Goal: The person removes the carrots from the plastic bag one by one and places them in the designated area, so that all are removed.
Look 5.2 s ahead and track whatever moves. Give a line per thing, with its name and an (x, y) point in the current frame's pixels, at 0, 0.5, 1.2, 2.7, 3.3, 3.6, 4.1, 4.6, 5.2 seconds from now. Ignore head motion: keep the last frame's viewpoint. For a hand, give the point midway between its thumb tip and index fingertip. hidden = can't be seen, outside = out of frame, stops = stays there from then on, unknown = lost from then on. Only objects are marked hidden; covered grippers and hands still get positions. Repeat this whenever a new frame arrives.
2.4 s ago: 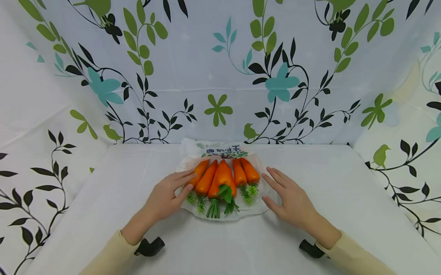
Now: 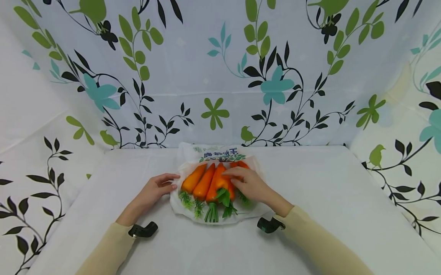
large orange carrot with broad leaves: (222, 179) (221, 179) (223, 180) (231, 180) (252, 177) (262, 174) (275, 172) (281, 173) (279, 172)
right hand: (223, 177) (215, 177) (213, 182) (229, 184) (251, 180) (260, 177) (272, 174) (278, 176) (275, 178)

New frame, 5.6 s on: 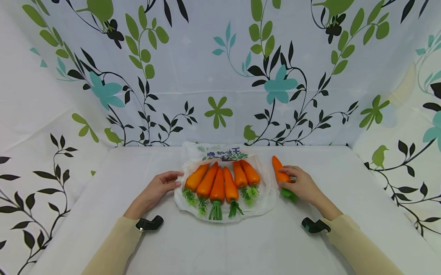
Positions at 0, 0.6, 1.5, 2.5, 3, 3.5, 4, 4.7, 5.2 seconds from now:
right hand: (275, 177) (279, 174) (263, 171) (247, 173) (243, 180) (244, 183) (246, 182) (249, 183) (255, 179)

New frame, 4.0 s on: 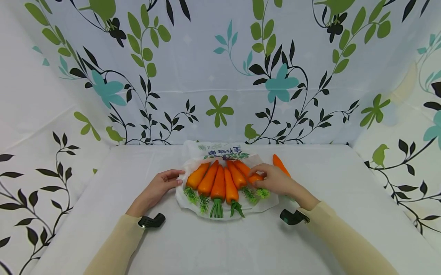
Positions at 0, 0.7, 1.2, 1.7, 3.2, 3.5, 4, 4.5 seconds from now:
orange carrot with light green sprig: (250, 173) (251, 175) (257, 170) (270, 167) (297, 170) (298, 171) (298, 175) (295, 177)
right hand: (247, 180) (250, 181) (256, 177) (269, 174) (294, 175) stops

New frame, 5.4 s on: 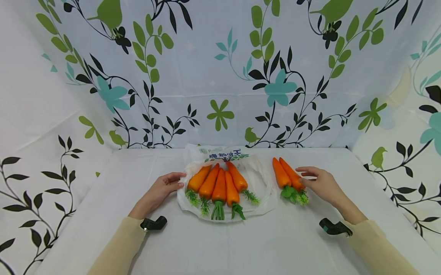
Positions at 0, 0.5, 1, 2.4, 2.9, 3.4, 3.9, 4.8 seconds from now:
orange carrot with feathery green sprig: (238, 177) (238, 177) (238, 177) (236, 177) (236, 177) (239, 176) (243, 176) (259, 175)
right hand: (294, 175) (282, 174) (265, 175) (235, 183) (232, 187) (238, 186) (243, 184) (260, 186)

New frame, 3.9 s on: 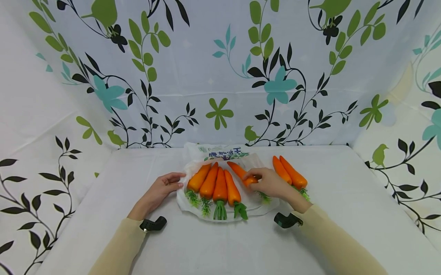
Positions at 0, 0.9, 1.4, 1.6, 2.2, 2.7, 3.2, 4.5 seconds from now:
orange carrot with feathery green sprig: (243, 175) (259, 175) (271, 176) (275, 175) (296, 176) (305, 173) (310, 173) (305, 175)
right hand: (243, 183) (260, 185) (273, 188) (278, 188) (293, 183) (303, 182) (307, 178) (303, 180)

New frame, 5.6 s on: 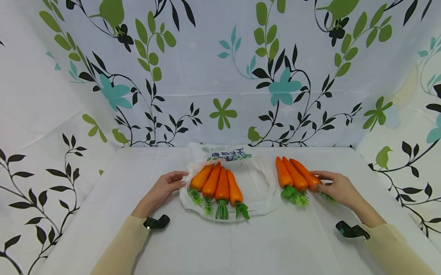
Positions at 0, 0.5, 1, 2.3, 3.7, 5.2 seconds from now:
slim orange carrot with dark leaves: (234, 189) (234, 189) (234, 189) (234, 189) (233, 183) (242, 176)
right hand: (306, 179) (304, 175) (291, 179) (248, 191) (222, 192) (235, 183)

